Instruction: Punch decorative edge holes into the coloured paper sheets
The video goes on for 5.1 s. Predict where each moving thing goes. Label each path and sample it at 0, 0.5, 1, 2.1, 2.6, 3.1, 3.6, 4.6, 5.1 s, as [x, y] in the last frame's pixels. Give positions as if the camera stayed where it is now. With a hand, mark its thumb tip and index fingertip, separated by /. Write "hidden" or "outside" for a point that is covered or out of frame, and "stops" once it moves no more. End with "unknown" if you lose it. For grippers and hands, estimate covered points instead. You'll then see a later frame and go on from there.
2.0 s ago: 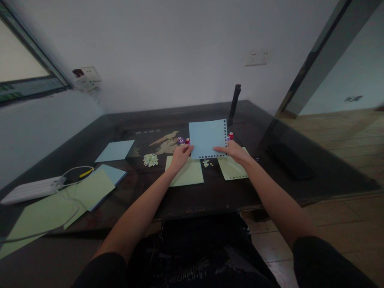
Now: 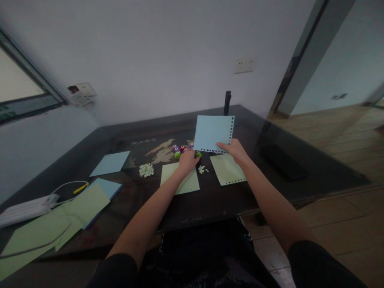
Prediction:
green craft punch: [177, 155] [174, 156] [171, 157] [169, 151] [190, 154] [193, 155] stops
green craft punch: [198, 154] [191, 154] [177, 155] stops
left hand: [199, 157]/[197, 152] [193, 156]/[192, 152] [174, 159]/[173, 156] [172, 155]/[170, 150] [190, 152]/[190, 150] [197, 157]/[196, 153] stops
right hand: [216, 144]/[216, 141] [217, 144]/[216, 141] [216, 145]/[215, 141] [215, 146]/[215, 142] [213, 146]/[214, 143] [210, 147]/[212, 143] stops

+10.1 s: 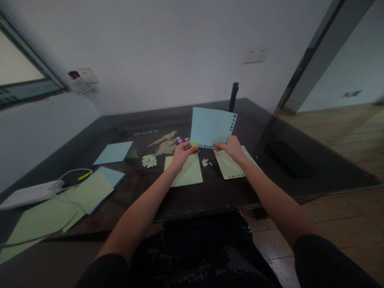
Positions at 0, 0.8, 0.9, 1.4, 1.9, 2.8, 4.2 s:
green craft punch: [194, 145] [194, 145] [194, 145] [195, 145] [195, 145] [201, 149] [206, 155]
left hand: [199, 147]/[198, 145] [199, 146]/[198, 145] [199, 146]/[198, 145] [199, 146]/[199, 145] [200, 147]/[200, 146] [205, 151]/[204, 149] [209, 160]/[208, 153]

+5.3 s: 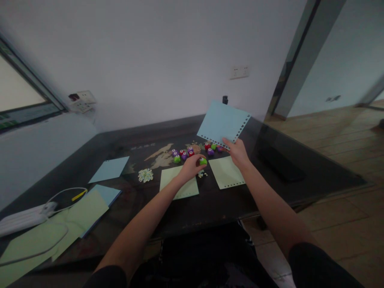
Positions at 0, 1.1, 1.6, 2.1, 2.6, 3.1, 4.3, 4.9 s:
blue paper sheet with punched edges: [223, 125] [225, 122] [209, 136] [221, 145] [230, 166] [232, 171] stops
green craft punch: [203, 161] [211, 152] stops
left hand: [205, 166]/[206, 160] [210, 155]/[210, 149] [192, 137]/[192, 139] [203, 151]/[201, 148] [214, 170]/[216, 168] [214, 173]/[216, 171] [216, 173]/[217, 172] [169, 170]/[171, 167]
right hand: [221, 139]/[223, 137] [223, 137]/[225, 137] [215, 147]/[216, 144] [232, 146]/[234, 140] [243, 163]/[242, 155] [242, 167]/[241, 160] [243, 167]/[242, 164] [196, 168]/[194, 165]

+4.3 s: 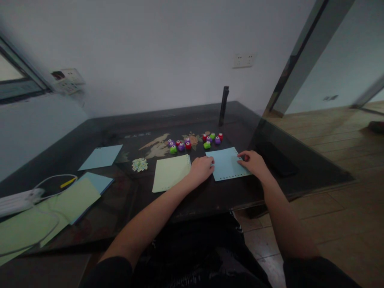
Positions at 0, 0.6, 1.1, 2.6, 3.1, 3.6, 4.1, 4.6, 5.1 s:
green paper sheet with punched edges: [172, 172] [172, 172] [166, 175] [170, 154] [169, 156] [163, 147] [147, 140] stops
left hand: [212, 166]/[214, 164] [164, 161]/[167, 158] [171, 167]/[171, 157] [171, 159]/[172, 165] [176, 167]/[171, 175] [170, 159]/[166, 170] [161, 154]/[160, 161] [162, 153]/[162, 159] [165, 155]/[165, 158]
right hand: [239, 161]/[239, 157] [193, 159]/[191, 157] [183, 165]/[182, 155] [190, 144]/[190, 144] [191, 143]/[191, 143] [194, 142]/[193, 144] [188, 149]/[189, 142] [189, 148]/[186, 143] [191, 150]/[189, 148]

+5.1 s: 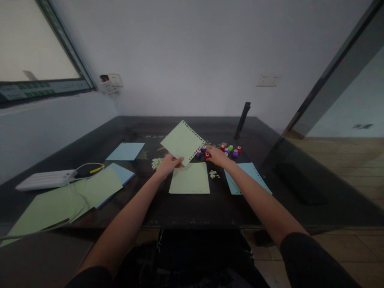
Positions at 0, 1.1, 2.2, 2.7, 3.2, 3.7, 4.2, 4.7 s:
green paper sheet with punched edges: [182, 142] [201, 142] [201, 141] [206, 142] stops
red craft punch: [208, 155] [215, 163] [216, 162] [213, 164] stops
left hand: [184, 159]/[183, 161] [203, 160]/[204, 161] [205, 162]/[205, 161] [205, 162]/[205, 164] stops
right hand: [208, 158]/[206, 156] [214, 163]/[213, 159] [215, 163]/[215, 159] [213, 166]/[214, 162] [211, 167]/[212, 164] stops

